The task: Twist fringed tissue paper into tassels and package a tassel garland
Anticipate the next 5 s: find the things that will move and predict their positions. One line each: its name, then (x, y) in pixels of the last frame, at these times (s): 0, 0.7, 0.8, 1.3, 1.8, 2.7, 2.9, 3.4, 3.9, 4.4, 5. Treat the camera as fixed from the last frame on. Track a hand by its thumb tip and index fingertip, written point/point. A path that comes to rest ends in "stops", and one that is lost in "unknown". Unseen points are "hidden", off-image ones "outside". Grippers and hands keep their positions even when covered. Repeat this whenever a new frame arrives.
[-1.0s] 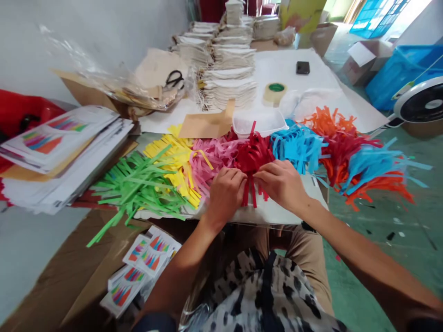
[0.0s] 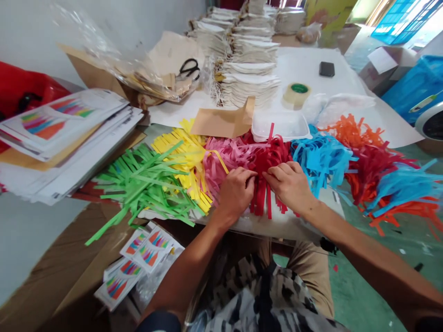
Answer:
red fringed tissue sheet: (267, 171) (269, 175) (269, 175) (268, 175) (264, 176) (269, 171) (302, 163) (398, 244) outside outside (368, 307)
left hand: (253, 177)/(258, 175) (258, 169)/(263, 168) (254, 169)/(261, 168) (252, 177)/(256, 176) (252, 175)/(257, 174) (259, 167)/(259, 164) (254, 169)/(256, 163) (415, 280)/(420, 252) outside outside/(400, 328) outside/(346, 308)
right hand: (267, 177)/(262, 179) (275, 172)/(275, 175) (275, 174)/(275, 177) (314, 322)/(312, 316) (269, 177)/(264, 179) (280, 166)/(278, 168) (338, 152)/(342, 153) (426, 263)/outside outside outside (398, 303)/(398, 313)

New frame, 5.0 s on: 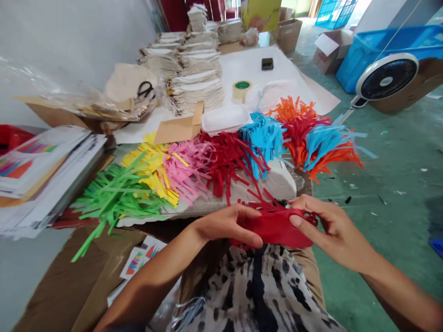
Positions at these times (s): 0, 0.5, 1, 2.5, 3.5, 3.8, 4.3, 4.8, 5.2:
red fringed tissue sheet: (274, 228) (283, 258) (275, 200) (266, 197) (264, 201) (264, 201) (262, 201) (266, 200) (265, 196)
left hand: (266, 247)/(268, 237) (260, 240)/(264, 241) (275, 217)/(275, 192) (258, 211)/(264, 207) (250, 200)/(246, 203) (251, 199)/(245, 201) (248, 194)/(243, 197) (257, 208)/(263, 204) (261, 222)/(264, 204)
right hand: (290, 218)/(295, 225) (312, 233)/(314, 233) (278, 182)/(283, 184) (280, 216)/(267, 201) (282, 203)/(283, 205) (279, 198)/(283, 207) (277, 198)/(282, 204) (280, 193)/(287, 198) (277, 221)/(266, 206)

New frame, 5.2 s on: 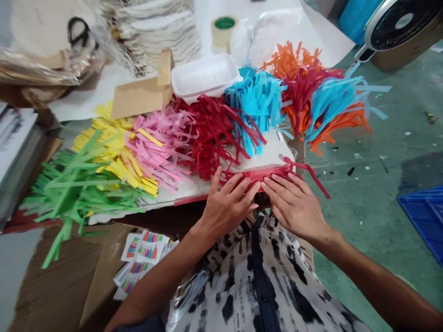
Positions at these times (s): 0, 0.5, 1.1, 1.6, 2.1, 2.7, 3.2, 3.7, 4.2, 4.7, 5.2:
red fringed tissue sheet: (261, 175) (260, 179) (258, 177) (255, 177) (253, 179) (246, 178) (255, 177) (258, 176) (257, 174) (254, 174) (246, 175)
left hand: (257, 204)/(260, 185) (248, 199)/(254, 191) (266, 203)/(268, 187) (242, 185)/(239, 187) (237, 179)/(233, 184) (215, 178)/(210, 182) (248, 200)/(252, 184) (254, 182)/(256, 180) (245, 178)/(244, 180) (239, 174)/(235, 178) (223, 175)/(216, 181)
right hand: (275, 201)/(263, 187) (271, 197)/(260, 183) (273, 192)/(263, 186) (273, 177)/(272, 179) (267, 175)/(274, 179) (277, 189)/(263, 181) (278, 190)/(264, 183) (272, 181)/(266, 178) (272, 174)/(275, 174) (269, 170)/(274, 174) (269, 182)/(260, 179)

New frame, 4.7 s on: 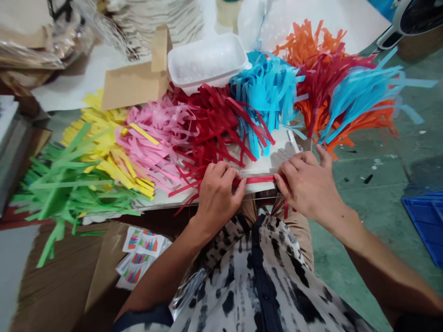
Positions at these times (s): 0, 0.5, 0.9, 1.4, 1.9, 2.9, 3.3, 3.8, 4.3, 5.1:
red fringed tissue sheet: (260, 179) (250, 182) (263, 182) (262, 180) (260, 180) (263, 179) (259, 205) (271, 270) (249, 255) (181, 204)
left hand: (242, 178)/(238, 183) (225, 178)/(217, 184) (260, 185)/(259, 186) (257, 181)/(254, 179) (251, 180)/(248, 179) (243, 182)/(252, 177) (251, 208)/(256, 201) (287, 240)/(278, 229) (261, 207)/(255, 207) (202, 176)/(199, 172)
right hand: (276, 174)/(281, 179) (276, 189)/(266, 185) (269, 182)/(269, 181) (271, 179)/(269, 177) (270, 179)/(270, 177) (276, 176)/(271, 172) (267, 202)/(261, 204) (293, 219)/(289, 223) (263, 192)/(261, 200) (218, 80)/(219, 74)

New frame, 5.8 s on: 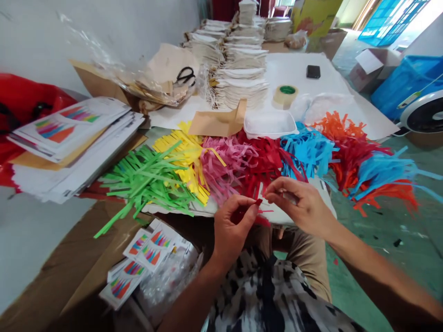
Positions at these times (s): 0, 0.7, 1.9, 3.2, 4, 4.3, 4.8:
red fringed tissue sheet: (248, 213) (254, 230) (264, 228) (346, 152) stops
pink fringed tissue stack: (224, 166) (224, 166) (224, 166) (224, 166) (213, 167) (221, 165) (215, 166)
small white twist tie: (261, 191) (281, 232) hidden hidden hidden hidden hidden
left hand: (257, 205)/(258, 207) (276, 235)/(281, 234) (302, 239)/(298, 237) (215, 183)/(224, 175) (193, 158)/(196, 147) (193, 186)/(194, 158) (172, 183)/(180, 167)
right hand: (267, 193)/(267, 196) (286, 232)/(286, 233) (306, 234)/(304, 241) (277, 182)/(272, 184) (214, 164)/(212, 162) (219, 166)/(222, 172) (215, 168)/(215, 170)

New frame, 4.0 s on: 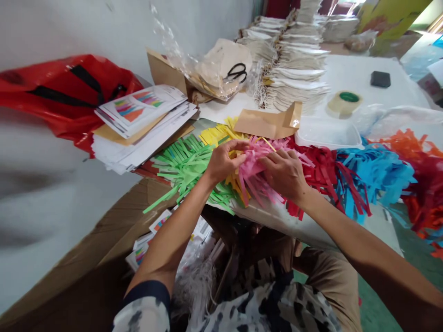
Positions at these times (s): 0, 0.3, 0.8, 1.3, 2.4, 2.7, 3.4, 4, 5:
pink fringed tissue stack: (259, 168) (264, 167) (258, 167) (264, 161) (294, 190) (293, 192) (296, 196) (289, 192) (331, 194)
left hand: (247, 155)/(250, 145) (238, 183)/(248, 155) (221, 176)/(232, 162) (246, 148)/(247, 148) (308, 151)/(298, 163) (290, 152)/(284, 157) (276, 168)/(263, 166) (330, 108)/(319, 89) (327, 169)/(325, 167)
right hand: (264, 165)/(259, 162) (267, 168)/(266, 174) (262, 169)/(261, 171) (279, 151)/(274, 137) (291, 178)/(309, 145) (316, 172)/(309, 154) (310, 177)/(303, 163) (302, 163)/(300, 162) (346, 169)/(328, 143)

